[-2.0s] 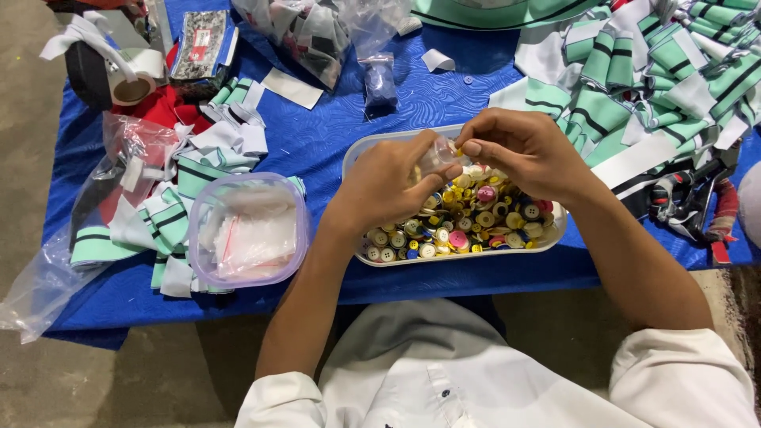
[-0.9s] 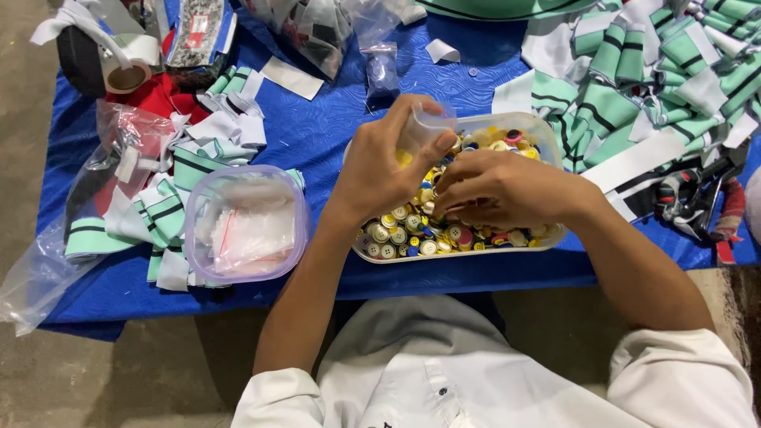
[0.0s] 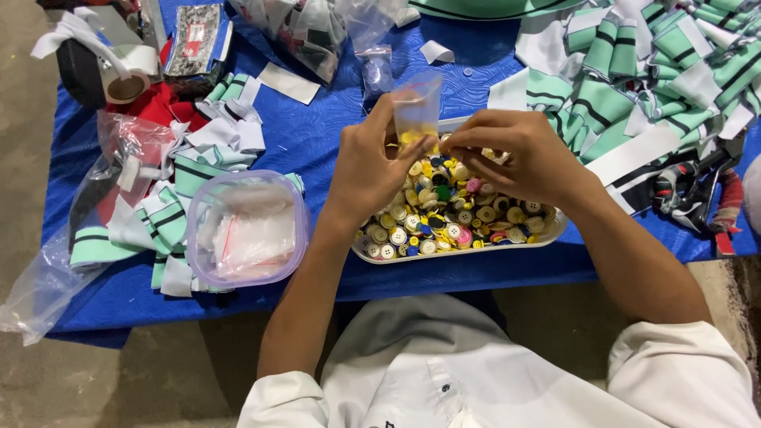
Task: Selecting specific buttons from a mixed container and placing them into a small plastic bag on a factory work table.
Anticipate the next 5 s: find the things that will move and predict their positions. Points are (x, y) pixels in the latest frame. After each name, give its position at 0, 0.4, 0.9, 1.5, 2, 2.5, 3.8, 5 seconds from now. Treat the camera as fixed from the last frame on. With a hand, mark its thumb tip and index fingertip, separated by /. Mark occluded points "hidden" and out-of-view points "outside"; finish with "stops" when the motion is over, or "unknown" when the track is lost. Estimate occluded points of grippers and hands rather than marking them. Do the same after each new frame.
small clear zip bag of yellow buttons: (416, 117) (434, 145) (436, 144) (442, 140) (439, 134) (426, 114) (422, 128) (420, 127)
left hand: (434, 138)/(422, 93) (454, 164)/(451, 117) (452, 162)/(447, 128) (445, 170)/(447, 118) (445, 166)/(441, 108) (436, 140)/(426, 104) (445, 142)/(439, 112) (438, 134)/(431, 112)
right hand: (456, 151)/(445, 149) (485, 125)/(470, 117) (484, 133)/(471, 127) (473, 128)/(469, 125) (480, 121)/(470, 113) (457, 196)/(438, 180) (457, 159)/(440, 159) (453, 171)/(433, 157)

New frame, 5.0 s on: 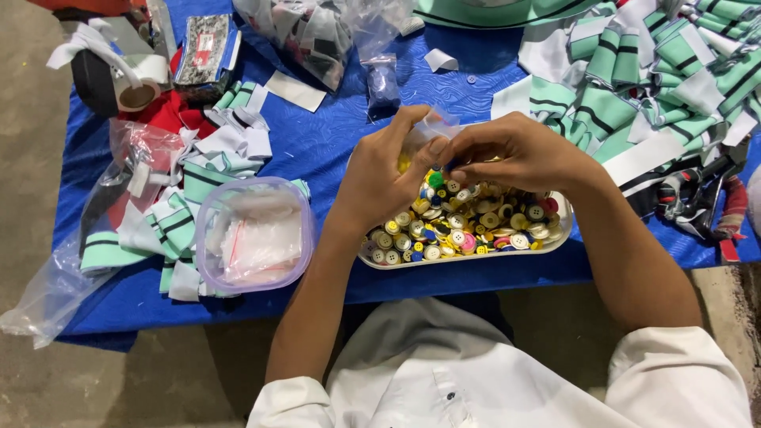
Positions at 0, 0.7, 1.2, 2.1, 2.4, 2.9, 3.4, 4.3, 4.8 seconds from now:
small clear zip bag of yellow buttons: (426, 137) (416, 130) (438, 150) (429, 122) (431, 117) (432, 118) (426, 131) (423, 140) (440, 162)
left hand: (444, 144)/(437, 123) (432, 133)/(431, 114) (451, 163)/(452, 125) (427, 160)/(421, 82) (439, 156)/(414, 82) (441, 155)/(423, 93) (442, 151)/(430, 100) (447, 149)/(434, 139) (465, 184)/(447, 153)
right hand: (458, 179)/(439, 166) (464, 157)/(453, 150) (469, 140)/(466, 126) (447, 220)/(431, 193) (459, 187)/(433, 174) (459, 146)/(443, 154) (473, 170)/(444, 160) (466, 154)/(452, 158) (465, 143)/(458, 135)

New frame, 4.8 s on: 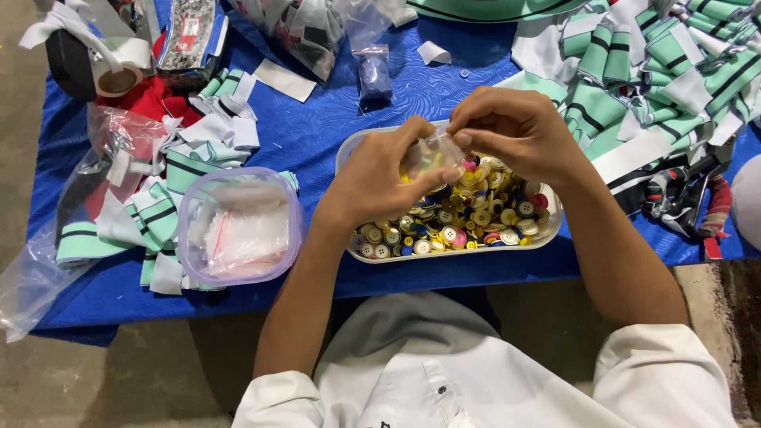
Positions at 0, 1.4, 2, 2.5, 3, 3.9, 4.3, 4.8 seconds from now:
small clear zip bag of yellow buttons: (432, 155) (424, 140) stops
left hand: (457, 177)/(439, 146) (449, 161)/(438, 123) (450, 162)/(438, 126) (451, 162)/(437, 124) (448, 159)/(436, 125) (448, 157)/(436, 125) (450, 160)/(437, 127) (451, 164)/(438, 127)
right hand: (457, 136)/(451, 128) (460, 195)/(450, 179) (458, 174)/(451, 165) (460, 150)/(442, 133) (458, 197)/(447, 178) (469, 160)/(453, 156) (457, 162)/(442, 157) (462, 140)/(443, 129)

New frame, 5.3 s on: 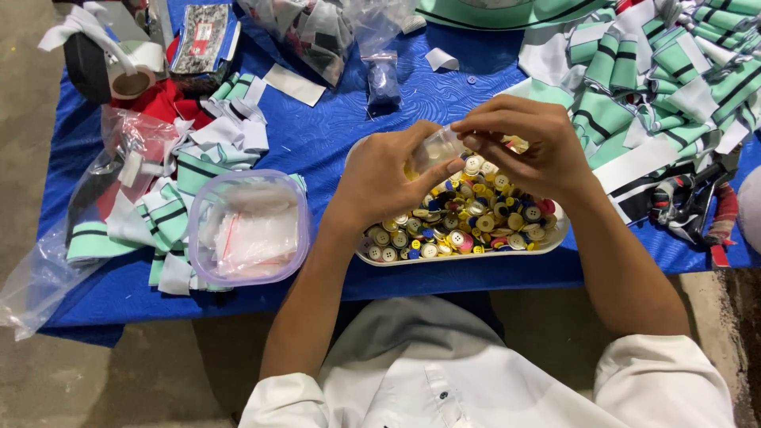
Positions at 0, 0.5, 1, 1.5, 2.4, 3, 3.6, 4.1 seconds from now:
small clear zip bag of yellow buttons: (435, 152) (433, 151) (435, 149) (436, 148) (431, 148) (427, 141) (433, 146) (427, 138)
left hand: (460, 168)/(446, 140) (457, 164)/(441, 140) (459, 163)/(443, 136) (459, 167)/(446, 138) (458, 161)/(442, 135) (451, 153)/(436, 125) (455, 158)/(437, 132) (456, 153)/(440, 126)
right hand: (463, 134)/(453, 130) (567, 167)/(551, 154) (484, 208)/(473, 177) (470, 180)/(455, 172) (461, 178)/(457, 157) (462, 181)/(452, 176) (477, 133)/(477, 115) (468, 125)/(459, 117)

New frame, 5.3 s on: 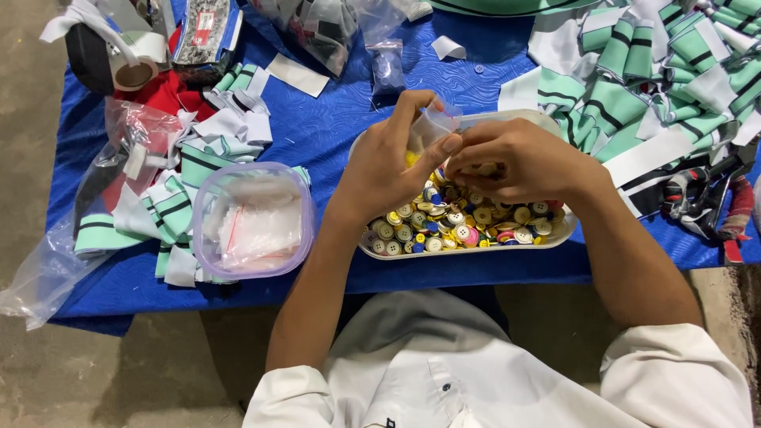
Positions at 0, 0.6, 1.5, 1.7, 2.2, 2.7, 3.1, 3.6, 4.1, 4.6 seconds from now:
right hand: (456, 182)/(445, 174) (463, 185)/(444, 174) (470, 168)/(467, 160) (467, 166)/(459, 154) (467, 141)/(455, 135) (471, 197)/(455, 181) (474, 192)/(459, 181) (477, 193)/(460, 180) (477, 179)/(467, 177) (468, 164)/(471, 161)

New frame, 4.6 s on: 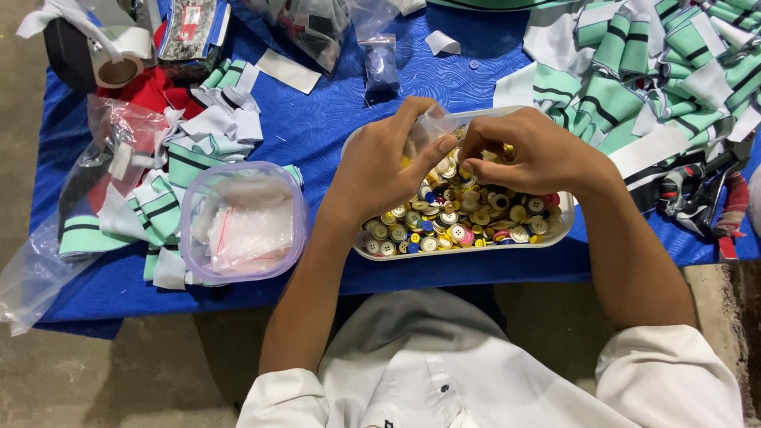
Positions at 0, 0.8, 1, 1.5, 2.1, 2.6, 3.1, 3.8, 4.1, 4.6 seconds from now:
small clear zip bag of yellow buttons: (427, 132) (428, 133) (428, 133) (436, 144) (441, 131) (430, 103) (421, 99) (413, 116) (416, 118) (417, 123)
left hand: (453, 144)/(441, 117) (452, 146)/(440, 118) (453, 145)/(441, 118) (458, 161)/(447, 122) (447, 165)/(453, 110) (442, 136)/(427, 103) (444, 138)/(417, 96) (444, 130)/(422, 99) (446, 128)/(422, 127) (447, 134)/(420, 128)
right hand: (463, 162)/(466, 159) (474, 191)/(458, 176) (470, 190)/(456, 174) (476, 126)/(468, 115) (474, 126)/(467, 125) (502, 115)/(509, 74) (442, 242)/(405, 195) (437, 206)/(422, 196) (447, 181)/(426, 172) (461, 173)/(435, 174)

